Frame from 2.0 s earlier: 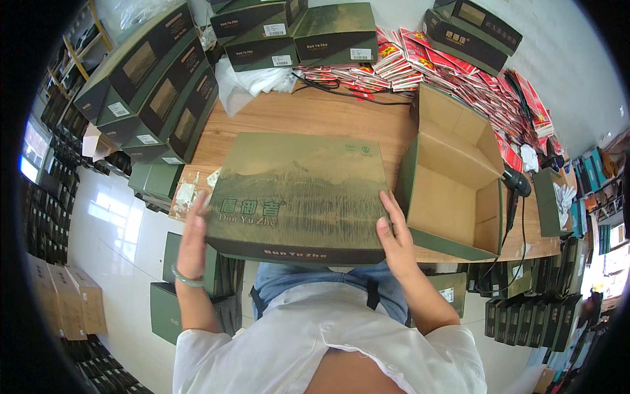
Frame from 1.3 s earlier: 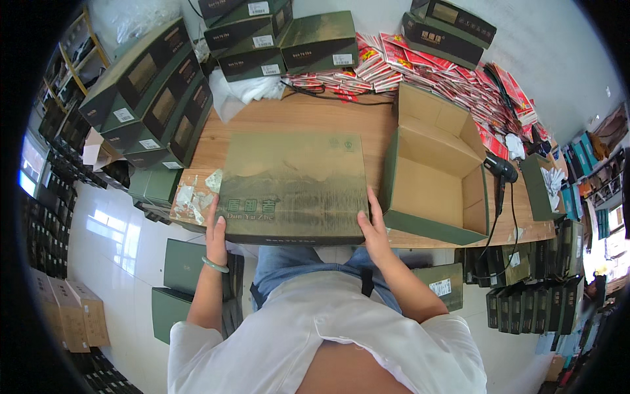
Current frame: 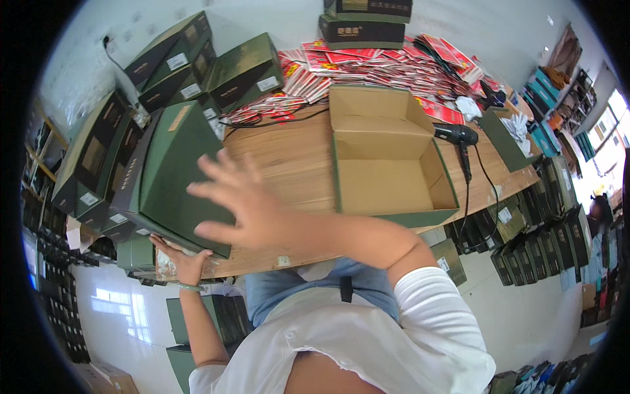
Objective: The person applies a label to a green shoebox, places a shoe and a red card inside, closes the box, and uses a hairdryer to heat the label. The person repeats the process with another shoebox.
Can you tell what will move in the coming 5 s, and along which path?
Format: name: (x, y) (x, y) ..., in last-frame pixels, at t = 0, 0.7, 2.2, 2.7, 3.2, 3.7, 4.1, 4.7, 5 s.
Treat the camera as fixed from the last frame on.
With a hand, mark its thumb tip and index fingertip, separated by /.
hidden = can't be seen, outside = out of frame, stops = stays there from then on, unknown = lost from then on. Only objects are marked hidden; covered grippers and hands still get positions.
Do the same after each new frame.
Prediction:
green shoebox: (175, 177) (184, 178) (188, 165) stops
green shoebox: (386, 163) (352, 181) (310, 152) (286, 146) (289, 153) (313, 175) (314, 195) (314, 200) (322, 202)
black hairdryer: (458, 136) (458, 136) (458, 136) (458, 136) (445, 150) (399, 194) (449, 203) (487, 211) (488, 209)
white barcode label: hidden hidden (365, 112) (335, 102) (343, 112) (378, 140) (375, 167) (376, 176) (383, 180)
left hand: (212, 249)/(151, 236) (202, 238)/(153, 229) (260, 210)/(222, 163) (279, 214)/(226, 154) (277, 225)/(223, 162) (292, 259)/(246, 186) (288, 274)/(262, 220) (285, 274)/(271, 232) (286, 275)/(273, 235)
right hand: (207, 224)/(205, 179) (415, 128)/(408, 142) (368, 218)/(352, 169) (439, 154)/(457, 149) (434, 200)/(443, 195) (400, 231)/(403, 230) (433, 246)/(431, 249) (492, 272)/(473, 259) (484, 273)/(471, 256)

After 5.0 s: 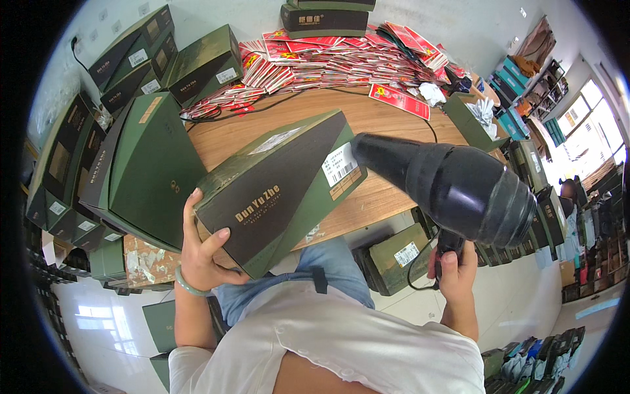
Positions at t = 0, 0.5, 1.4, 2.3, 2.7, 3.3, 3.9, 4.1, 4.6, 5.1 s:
green shoebox: (281, 192) (275, 190) (274, 180) (273, 178) (276, 177) (279, 184) stops
black hairdryer: (453, 188) (445, 181) (450, 194) (512, 201) (520, 199) (509, 187) (441, 175) (439, 174) (433, 173) (436, 182)
white barcode label: (340, 164) (332, 169) (330, 150) (319, 151) (322, 149) (318, 164) (331, 165) (332, 163) (329, 172) (335, 160)
left hand: (249, 270)/(228, 228) (253, 271)/(229, 228) (251, 269)/(215, 215) (238, 266)/(202, 206) (238, 257)/(208, 209) (248, 264)/(218, 217) (253, 266)/(232, 225) stops
right hand: (454, 255)/(439, 238) (448, 254)/(435, 237) (433, 269)/(430, 248) (417, 257)/(427, 232) (416, 249)/(429, 223) (412, 247)/(422, 219) (426, 249)/(427, 234) (424, 249)/(425, 234) (423, 247)/(424, 233) (422, 254)/(423, 235)

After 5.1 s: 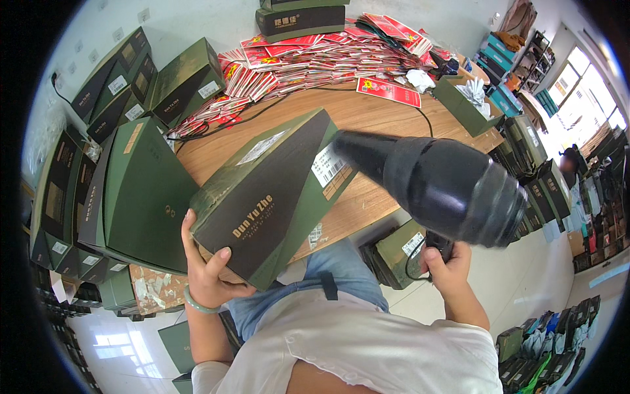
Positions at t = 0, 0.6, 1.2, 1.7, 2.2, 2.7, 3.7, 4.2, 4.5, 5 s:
green shoebox: (269, 197) (267, 197) (266, 195) (266, 197) (265, 198) (269, 197) (271, 218) (274, 220) stops
black hairdryer: (438, 185) (437, 192) (440, 193) (436, 177) (433, 169) (442, 177) (372, 131) (364, 125) stops
white barcode label: (328, 164) (324, 160) (325, 161) (322, 157) (322, 180) (327, 162) (329, 180) (336, 186) (340, 189) (342, 188)
left hand: (259, 283)/(228, 247) (256, 278)/(226, 244) (254, 277)/(223, 244) (256, 281)/(226, 246) (258, 283)/(226, 246) (255, 278)/(226, 245) (263, 320)/(212, 275) (263, 322)/(213, 282) (260, 327)/(220, 285) (265, 328)/(227, 286)
right hand: (430, 252)/(429, 231) (434, 258)/(435, 241) (431, 257)/(434, 240) (438, 245)/(433, 227) (437, 240)/(432, 221) (433, 242)/(431, 226) (380, 142)/(374, 157) (355, 151)/(351, 142) (354, 165)/(353, 157) (358, 158)/(357, 158)

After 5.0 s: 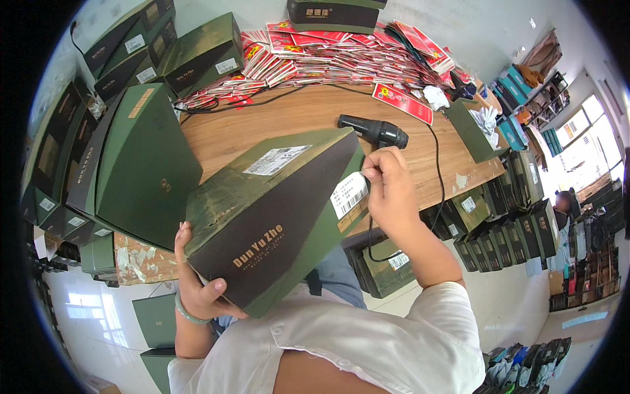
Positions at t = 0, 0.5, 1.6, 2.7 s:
green shoebox: (276, 219) (275, 218) (278, 220) outside
white barcode label: (349, 194) (347, 197) (357, 202) (314, 167)
right hand: (371, 167)/(371, 167) (364, 188)/(367, 167) (363, 188)/(368, 189) (306, 166)/(290, 163)

